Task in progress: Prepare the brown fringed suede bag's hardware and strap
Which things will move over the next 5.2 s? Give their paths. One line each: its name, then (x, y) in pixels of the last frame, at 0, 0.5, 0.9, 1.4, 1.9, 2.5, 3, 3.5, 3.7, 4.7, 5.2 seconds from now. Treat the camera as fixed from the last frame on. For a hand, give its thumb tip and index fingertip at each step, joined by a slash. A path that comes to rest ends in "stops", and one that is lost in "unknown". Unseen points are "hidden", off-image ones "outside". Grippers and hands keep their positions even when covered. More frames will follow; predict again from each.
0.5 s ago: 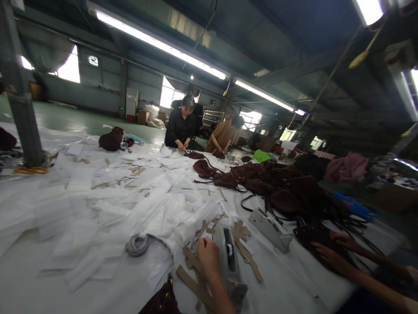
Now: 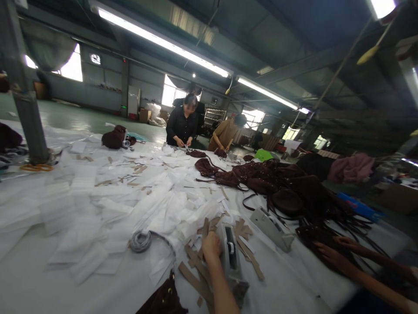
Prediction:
brown cardboard strip: hidden hidden (201, 252) (209, 251) outside outside outside hidden hidden hidden outside

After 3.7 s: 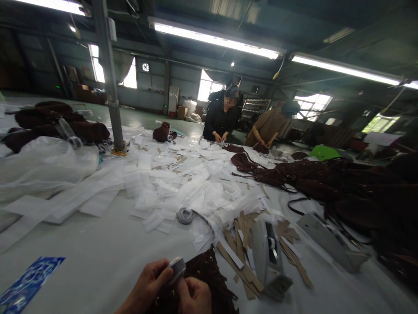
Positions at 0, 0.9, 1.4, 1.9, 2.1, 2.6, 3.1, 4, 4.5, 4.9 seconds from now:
wrapped strap with buckle: (176, 268) (179, 277) (180, 278) (183, 280) (185, 282) (186, 272) (188, 269) (191, 277) (192, 275) (185, 278)
brown cardboard strip: hidden hidden (176, 269) (180, 267) (182, 265) (186, 261) (187, 265) (192, 264) stops
left hand: (175, 274)/(173, 280) (176, 279)/(175, 289) (177, 282)/(183, 290) (179, 277)/(181, 289) (182, 279)/(182, 288) (186, 269)/(180, 277) unknown

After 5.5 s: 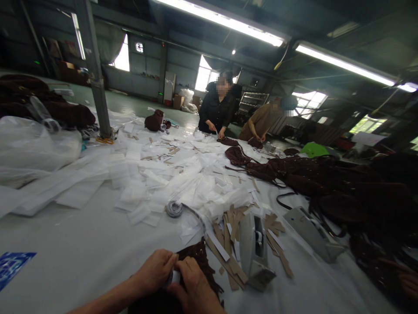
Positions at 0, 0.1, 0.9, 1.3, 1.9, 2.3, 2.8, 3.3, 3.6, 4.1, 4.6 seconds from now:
wrapped strap with buckle: (173, 277) (175, 280) hidden hidden (164, 256) (164, 260) (162, 266) (164, 255) (168, 256) stops
brown cardboard strip: hidden hidden hidden hidden (164, 246) (165, 247) (167, 247) (169, 248) (174, 250) (178, 246) (175, 247)

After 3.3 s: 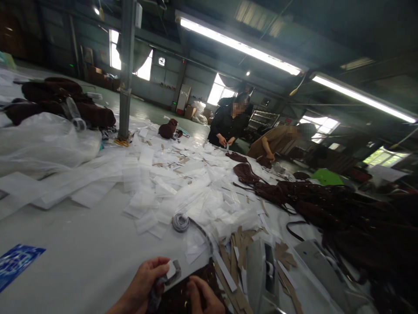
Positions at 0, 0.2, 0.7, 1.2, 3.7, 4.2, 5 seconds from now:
wrapped strap with buckle: (170, 275) (175, 277) (175, 279) (174, 279) (183, 283) (181, 281) (178, 277)
brown cardboard strip: (176, 267) (181, 270) (186, 267) (183, 267) (189, 276) (187, 274) (184, 270)
left hand: (174, 262)/(173, 263) (178, 266)/(176, 266) (177, 286)/(180, 273) (182, 269)/(180, 282) (186, 280)/(183, 291) unknown
right hand: (187, 280)/(181, 280) (178, 274)/(171, 289) (188, 268)/(184, 282) (181, 269)/(175, 285) unknown

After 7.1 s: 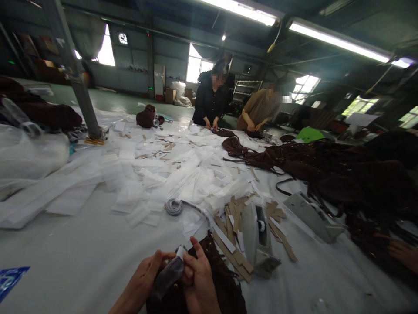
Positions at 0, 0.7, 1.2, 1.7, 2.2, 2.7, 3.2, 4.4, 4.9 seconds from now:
brown fringed suede bag: (196, 283) (187, 280) (167, 297) (169, 294) (176, 268) hidden hidden (149, 301) (143, 302)
wrapped strap with buckle: (174, 264) (161, 249) (148, 235) (126, 234) stops
coiled wrapped strap: (174, 207) (174, 207) (174, 207) (174, 207) (181, 210) (175, 251) hidden hidden hidden
left hand: (165, 251)/(177, 258) (156, 251)/(160, 253) (151, 254)/(149, 233) (171, 256)/(177, 247) (176, 280)/(178, 272) unknown
right hand: (186, 250)/(191, 236) (228, 267)/(228, 258) unknown

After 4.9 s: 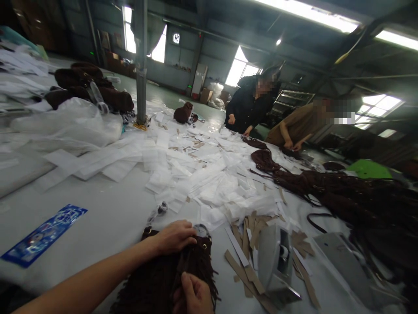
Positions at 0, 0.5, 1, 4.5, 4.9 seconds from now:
brown fringed suede bag: (167, 275) (172, 270) (179, 265) stops
left hand: (195, 238)/(191, 243) (185, 267)/(181, 276) (177, 260)/(178, 263) (184, 268)/(181, 274) (189, 261)/(185, 266)

